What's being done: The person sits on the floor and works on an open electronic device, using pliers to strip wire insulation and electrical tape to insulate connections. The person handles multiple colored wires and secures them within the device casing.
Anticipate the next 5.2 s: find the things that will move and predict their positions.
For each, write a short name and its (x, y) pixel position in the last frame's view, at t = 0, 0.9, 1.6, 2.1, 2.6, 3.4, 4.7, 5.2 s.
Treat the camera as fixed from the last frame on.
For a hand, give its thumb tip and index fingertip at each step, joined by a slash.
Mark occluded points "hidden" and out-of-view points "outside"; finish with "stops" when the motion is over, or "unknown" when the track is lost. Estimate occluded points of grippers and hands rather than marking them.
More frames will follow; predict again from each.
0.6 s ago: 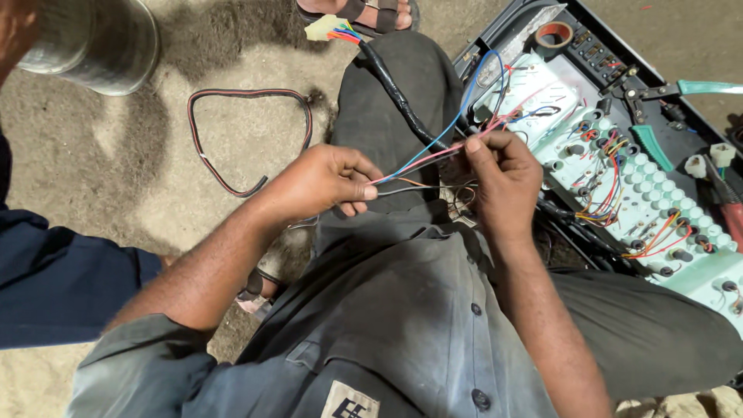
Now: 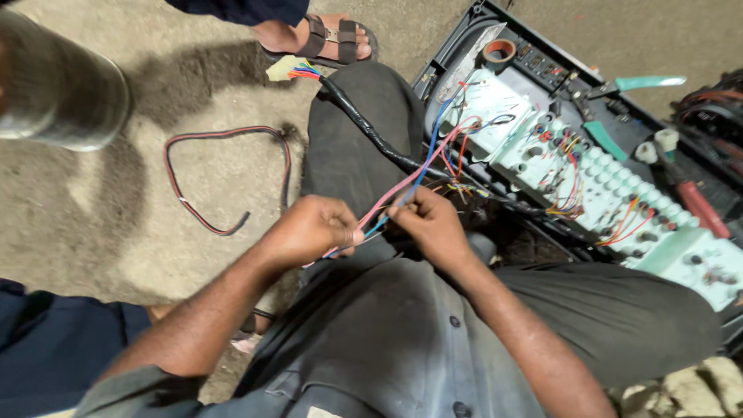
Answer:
bundle of pink, blue and orange wires: (371, 225) (351, 226) (382, 226) (455, 223) (411, 201) (419, 217) (354, 222) (355, 217)
red-handled pliers: (692, 195) (692, 195) (692, 195) (692, 195) (692, 195) (712, 192) (676, 261) (534, 240)
left hand: (356, 236)/(354, 234) (380, 64)/(383, 64) (486, 114)/(488, 121) (532, 178)/(542, 182) (550, 215)/(545, 202) (465, 155)/(474, 158) (453, 246)/(450, 241) (476, 216)/(483, 209)
right hand: (392, 208)/(392, 211) (407, 237)/(406, 228) (422, 239)/(418, 225) (595, 192)/(587, 176) (559, 198)/(564, 198) (710, 209)/(721, 215) (690, 269)/(661, 278) (518, 269)/(514, 248)

